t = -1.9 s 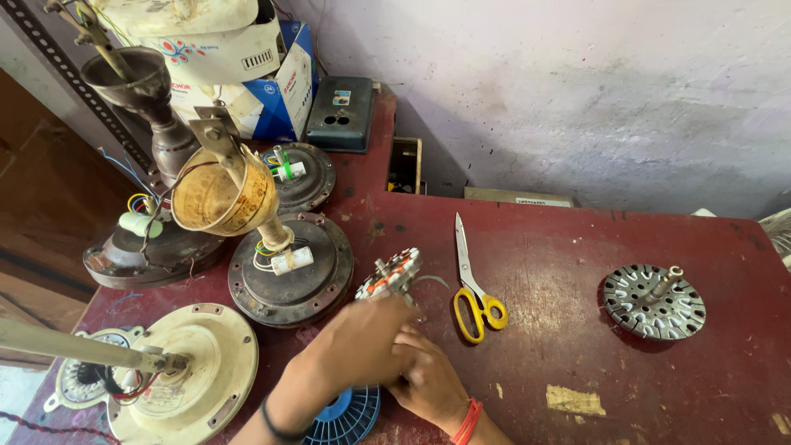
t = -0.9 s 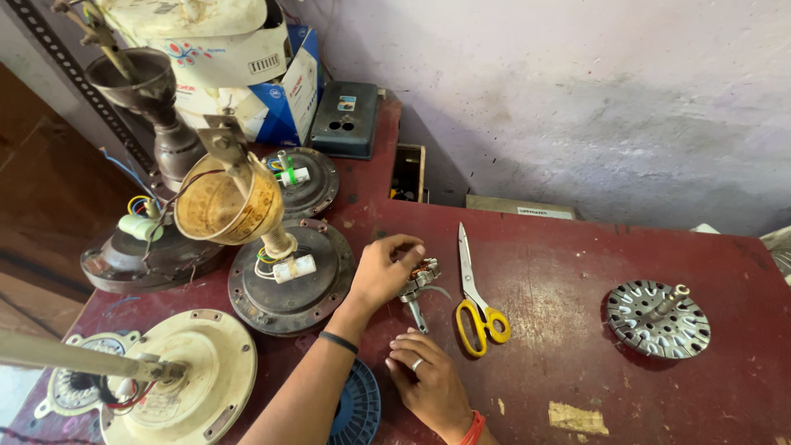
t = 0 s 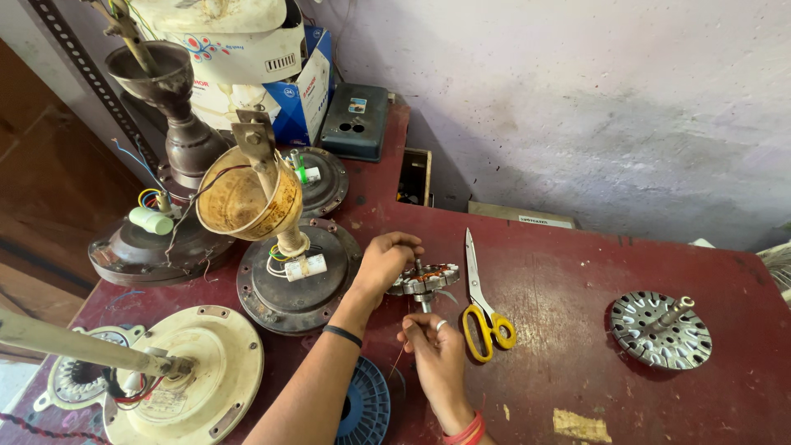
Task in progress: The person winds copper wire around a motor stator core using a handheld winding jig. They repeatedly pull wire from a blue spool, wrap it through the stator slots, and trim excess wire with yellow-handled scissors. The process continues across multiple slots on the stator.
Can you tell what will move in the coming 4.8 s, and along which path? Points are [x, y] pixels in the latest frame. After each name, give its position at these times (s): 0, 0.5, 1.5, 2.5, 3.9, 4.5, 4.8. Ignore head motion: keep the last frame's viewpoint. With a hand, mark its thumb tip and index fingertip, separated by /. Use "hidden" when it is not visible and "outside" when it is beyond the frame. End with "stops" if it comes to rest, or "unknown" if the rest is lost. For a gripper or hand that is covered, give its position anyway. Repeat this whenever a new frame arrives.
thin copper wire: [402, 351] [395, 347] [406, 312] [428, 368] [427, 353] [433, 350] [440, 371]
left hand: [407, 253]/[422, 244] [418, 258]/[437, 235] [418, 256]/[435, 246] [438, 295]/[446, 270] [443, 292]/[447, 268] [443, 302]/[452, 278] [447, 295]/[454, 276]
right hand: [407, 323]/[403, 321] [409, 314]/[404, 313] [405, 295]/[409, 283] [441, 389]/[433, 390] [431, 312]/[422, 310] [440, 374]/[427, 372] [457, 408]/[449, 407]

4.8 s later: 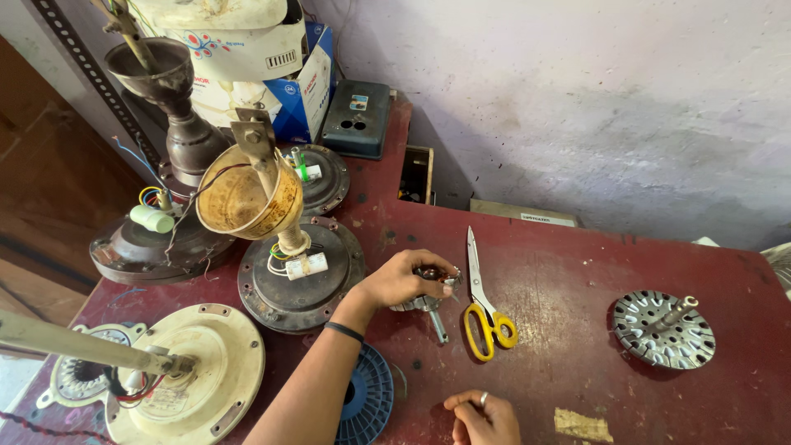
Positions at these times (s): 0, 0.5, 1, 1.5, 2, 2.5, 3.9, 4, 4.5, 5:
copper-wound stator with shaft: [426, 287] [443, 284] [401, 265] [409, 266] [416, 262] [424, 258] [417, 272] stops
yellow-handled scissors: [480, 299] [480, 299] [480, 299] [480, 299] [480, 299] [480, 298] [522, 301] [541, 293] [553, 299] [538, 301]
thin copper wire: [441, 371] [447, 370] [407, 320] stops
left hand: [449, 294]/[455, 274] [455, 294]/[461, 273] [407, 240]/[412, 224] [426, 237]/[428, 229] [416, 245]/[422, 232] [419, 248]/[426, 234] [415, 250]/[423, 244] stops
right hand: [458, 406]/[450, 405] [454, 403]/[444, 400] [451, 399]/[443, 395] [415, 275]/[420, 268] [428, 255]/[428, 257] [499, 293]/[470, 264] [515, 319]/[518, 300] [525, 309]/[519, 288] [534, 306]/[521, 303] [530, 302]/[514, 298]

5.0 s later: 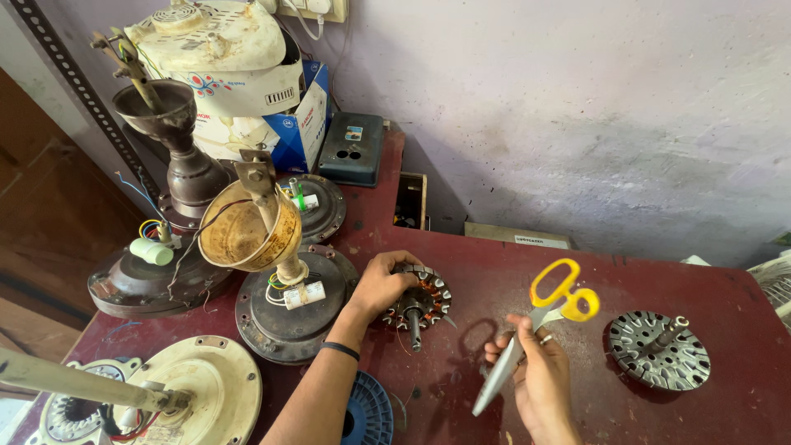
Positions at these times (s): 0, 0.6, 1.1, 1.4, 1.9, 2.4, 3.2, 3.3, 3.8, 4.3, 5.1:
yellow-handled scissors: [534, 324] [524, 333] [512, 341] [514, 349] [517, 360] [509, 366] [516, 289] [515, 285] [515, 288] [521, 270] [508, 316]
right hand: [527, 325]/[511, 321] [526, 326]/[524, 318] [523, 327]/[514, 321] [521, 326]/[526, 326] [515, 359]/[518, 346] [492, 374]/[493, 371] [495, 291]/[488, 285] [495, 286]/[488, 282] [495, 290]/[490, 286] [507, 267]/[495, 270] [474, 309]/[466, 300]

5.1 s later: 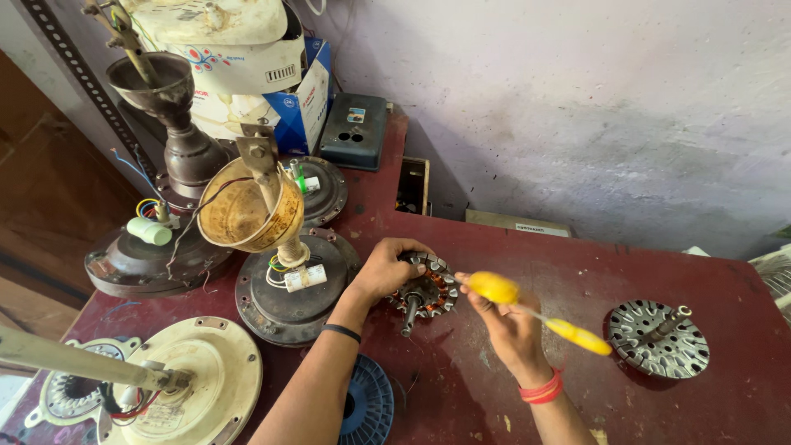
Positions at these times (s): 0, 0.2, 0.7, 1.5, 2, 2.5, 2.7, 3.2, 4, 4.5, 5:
copper-wound stator with shaft: [421, 287] [422, 285] [423, 285] [420, 285] [421, 289] [420, 290] [422, 293] [419, 312] [407, 327] [405, 336] [407, 342]
yellow-handled scissors: [510, 303] [512, 286] [508, 282] [506, 254] [507, 284] [493, 314] [523, 309] [535, 319] [504, 352] [500, 366] [492, 398]
left hand: [422, 269]/[432, 257] [422, 269]/[432, 259] [424, 269]/[432, 257] [426, 270]/[429, 258] [427, 278]/[432, 263] [423, 281]/[433, 268] [420, 290]/[430, 276] [408, 326]/[423, 308] [385, 338]/[408, 321] [380, 347]/[405, 330] [381, 349]/[408, 339]
right hand: [476, 295]/[468, 287] [484, 283]/[474, 276] [483, 278]/[472, 273] [483, 253]/[470, 257] [451, 287]/[448, 281] [444, 296]/[443, 287] [468, 291]/[462, 283] [478, 310]/[471, 306] [446, 337]/[440, 330] [445, 353]/[439, 349] [442, 375]/[441, 367]

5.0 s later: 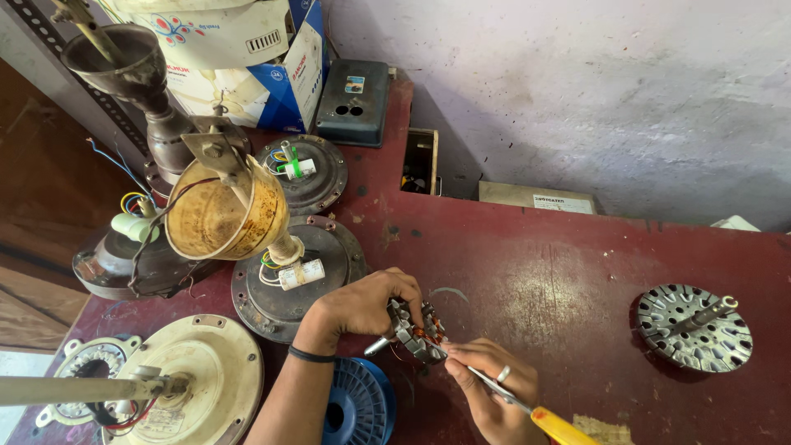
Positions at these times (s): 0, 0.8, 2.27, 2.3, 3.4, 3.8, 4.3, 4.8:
copper-wound stator with shaft: [417, 330] [421, 326] [445, 265] [444, 266] [431, 290] stops
yellow-handled scissors: [507, 396] [527, 327] [536, 326] [536, 328] [540, 333] stops
thin copper wire: [420, 352] [420, 352] [420, 352] [420, 352] [405, 341] [451, 312] [434, 358] [410, 338]
left hand: [390, 337]/[417, 327] [389, 326]/[418, 322] [444, 266]/[445, 252] [442, 268]/[445, 253] [431, 285]/[433, 286] [423, 282]/[434, 284] [420, 285]/[432, 285] [428, 280]/[428, 281]
right hand: [454, 366]/[453, 357] [470, 321]/[463, 321] [523, 335]/[538, 323] [519, 333]/[533, 320] [410, 318]/[403, 321] [466, 286]/[451, 291] [458, 365]/[449, 358] [430, 308]/[418, 310]

